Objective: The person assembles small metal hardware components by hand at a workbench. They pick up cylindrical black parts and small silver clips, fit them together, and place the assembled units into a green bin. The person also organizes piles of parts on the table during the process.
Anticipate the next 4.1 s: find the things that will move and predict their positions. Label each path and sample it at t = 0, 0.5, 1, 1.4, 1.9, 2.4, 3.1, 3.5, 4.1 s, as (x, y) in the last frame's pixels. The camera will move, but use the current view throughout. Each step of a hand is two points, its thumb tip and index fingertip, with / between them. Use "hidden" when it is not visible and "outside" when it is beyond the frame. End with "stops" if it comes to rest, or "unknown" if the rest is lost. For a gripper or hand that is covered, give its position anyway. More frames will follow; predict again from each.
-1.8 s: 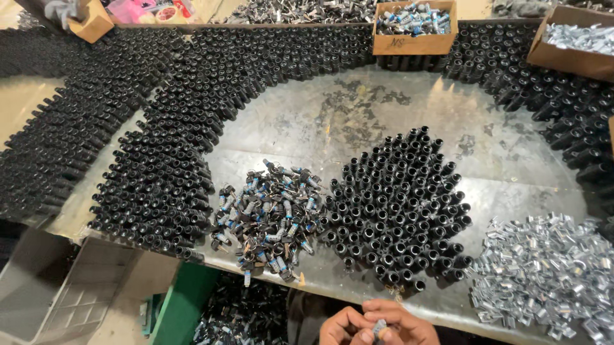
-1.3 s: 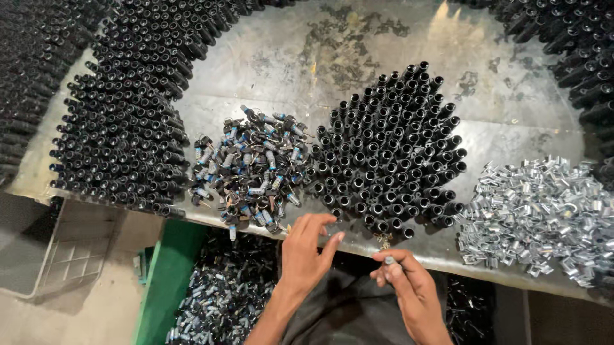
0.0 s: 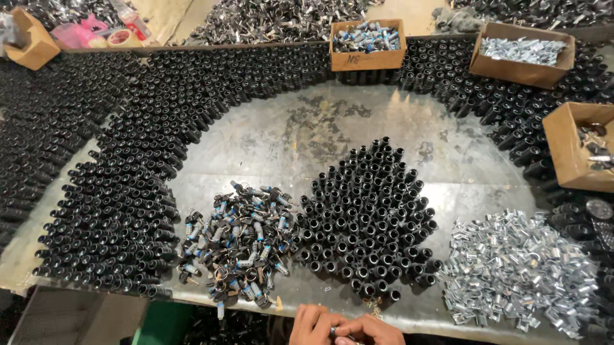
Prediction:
grey lock cylinder with keys: (338, 332) (335, 333) (319, 315) (340, 320) hidden hidden hidden hidden hidden
black tubular lock housing: (331, 332) (324, 333) (295, 311) (318, 323) outside hidden hidden hidden hidden
grey lock cylinder with keys: hidden hidden hidden hidden hidden hidden (321, 324) (347, 321) (397, 327)
left hand: (339, 326)/(338, 318) (325, 331)/(329, 314) (308, 317)/(310, 298) (320, 316)/(326, 300) outside/(353, 300) (268, 257)/(256, 250) (314, 320)/(322, 311) (340, 328)/(345, 321) (358, 313)/(350, 303)
right hand: (340, 338)/(343, 332) (336, 341)/(343, 329) (331, 318)/(326, 311) (330, 326)/(339, 317) outside/(367, 344) outside/(384, 343) (365, 334)/(363, 324) (359, 327)/(361, 320) (395, 333)/(384, 324)

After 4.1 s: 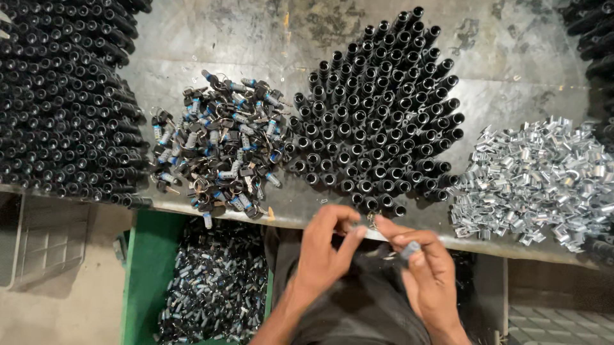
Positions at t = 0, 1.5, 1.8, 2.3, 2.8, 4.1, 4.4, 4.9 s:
grey lock cylinder with keys: hidden hidden hidden (332, 234) (356, 238) (364, 238) (363, 243) (354, 245)
black tubular lock housing: hidden hidden hidden hidden hidden (344, 235) (333, 239) (341, 251)
left hand: (365, 233)/(357, 223) (284, 224)/(299, 203) (271, 186)/(273, 176) (324, 240)/(332, 224) (348, 247)/(355, 236) (354, 243)/(360, 227) (357, 243)/(357, 236) (340, 244)/(352, 231)
right hand: (406, 257)/(395, 247) (448, 299)/(444, 286) (381, 260)/(381, 240) (379, 245)/(379, 237) (371, 243)/(375, 236) (379, 246)/(374, 235) (378, 247)/(368, 241) (356, 254)/(360, 244)

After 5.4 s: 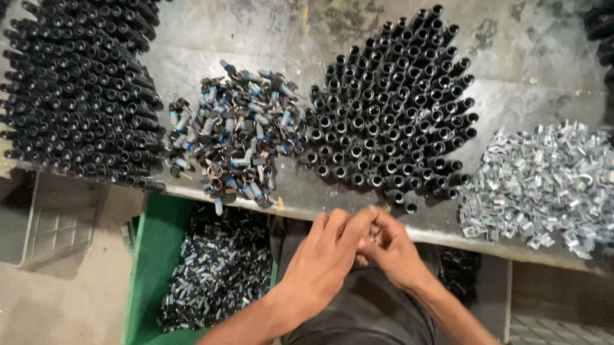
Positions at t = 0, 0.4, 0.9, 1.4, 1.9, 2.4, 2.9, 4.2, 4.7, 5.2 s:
black tubular lock housing: (359, 247) (362, 261) (337, 259) (355, 251) (345, 255) (335, 227) (337, 215) (465, 304) hidden hidden
grey lock cylinder with keys: hidden hidden hidden hidden hidden hidden hidden hidden (210, 155) (269, 228)
left hand: (347, 252)/(367, 213) (360, 268)/(371, 245) (335, 240)/(340, 249) (378, 268)/(346, 240) (333, 240)/(342, 250) (332, 226)/(313, 223) (329, 216)/(326, 217) (252, 176)/(243, 161) (202, 153)/(216, 148) (254, 219)/(273, 228)
right hand: (357, 241)/(357, 232) (364, 242)/(353, 239) (357, 271)/(358, 264) (357, 246)/(351, 238) (357, 264)/(363, 250) (356, 239)/(356, 227) (352, 227)/(349, 218) (467, 280)/(459, 290) (391, 240)/(389, 223) (399, 238)/(400, 231)

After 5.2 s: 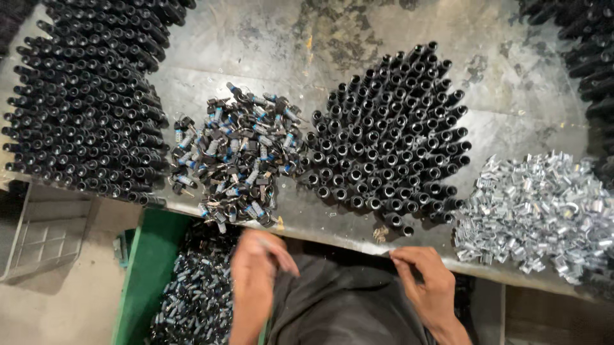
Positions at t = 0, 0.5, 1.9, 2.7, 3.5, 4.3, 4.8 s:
grey lock cylinder with keys: (269, 249) (296, 209) (296, 209) (296, 209) (296, 209) (296, 209) hidden
grey lock cylinder with keys: hidden hidden (349, 247) (387, 256) (355, 251) hidden hidden
black tubular lock housing: (323, 192) (323, 192) (323, 192) (332, 199) (336, 249) (389, 289) hidden
left hand: (255, 240)/(273, 249) (248, 180)/(259, 185) (340, 253)/(346, 245) (327, 204)/(321, 196) (343, 257)/(348, 243) (372, 293)/(385, 253) (307, 225)/(297, 218)
right hand: (396, 262)/(396, 254) (367, 266)/(366, 260) (361, 253)/(369, 251) (386, 256)/(376, 248) (360, 258)/(355, 249) (396, 280)/(392, 278) (383, 274)/(385, 252)

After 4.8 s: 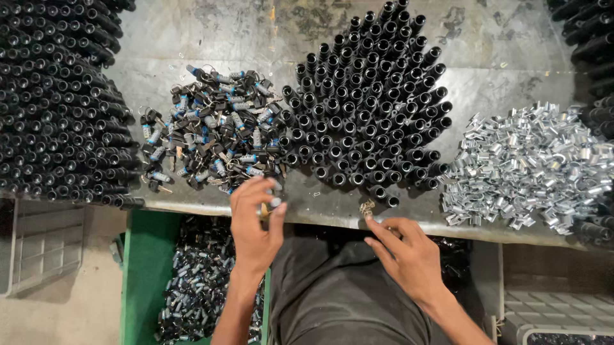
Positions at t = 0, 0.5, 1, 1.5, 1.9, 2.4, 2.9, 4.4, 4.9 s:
grey lock cylinder with keys: (272, 203) (340, 223) (350, 222) (364, 234) (396, 231) (359, 230) (367, 240) hidden hidden
black tubular lock housing: (339, 179) (339, 179) (339, 179) (339, 179) (336, 184) (344, 233) (354, 244) hidden hidden
grey lock cylinder with keys: hidden hidden hidden hidden hidden hidden hidden (347, 221) (385, 227)
black tubular lock housing: (321, 172) (321, 172) (321, 172) (321, 172) (321, 172) (321, 172) (321, 172) (321, 172) (319, 188)
left hand: (283, 203)/(271, 197) (329, 226)/(339, 222) (341, 227)/(348, 220) (355, 240)/(359, 233) (344, 190)/(338, 185) (337, 234)/(353, 220) (352, 252)/(361, 217) (339, 228)/(344, 218) (334, 193)/(324, 185)
right hand: (369, 242)/(368, 222) (375, 230)/(374, 225) (364, 225)/(369, 218) (371, 239)/(376, 227) (395, 228)/(387, 224) (355, 245)/(354, 231) (357, 241)/(357, 230) (360, 226)/(366, 217) (386, 229)/(372, 226)

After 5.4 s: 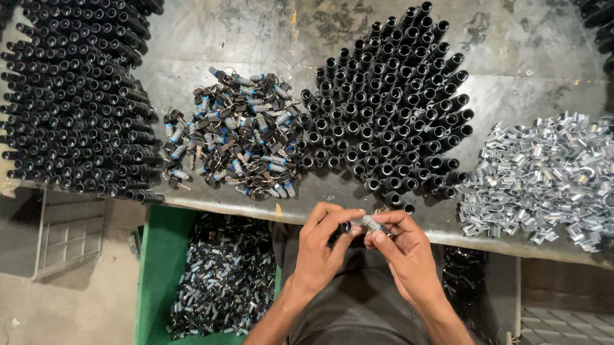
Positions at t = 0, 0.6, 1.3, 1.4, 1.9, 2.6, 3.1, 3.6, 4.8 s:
grey lock cylinder with keys: (372, 225) (361, 231) hidden hidden hidden hidden hidden hidden hidden
grey lock cylinder with keys: hidden hidden hidden hidden (257, 186) (323, 217) (327, 211) (318, 207) (330, 213)
left hand: (353, 229)/(357, 212) (345, 233)/(357, 221) (271, 171)/(269, 159) (271, 174)/(271, 164) (262, 182)/(256, 180) (324, 219)/(335, 215) (323, 218)/(328, 209) (316, 214)/(321, 207) (328, 221)/(338, 213)
right hand: (377, 235)/(373, 220) (359, 235)/(369, 227) (374, 250)/(372, 222) (369, 243)/(371, 214) (379, 232)/(373, 215) (359, 229)/(360, 220) (358, 217)/(359, 211) (340, 236)/(338, 209) (374, 227)/(372, 213)

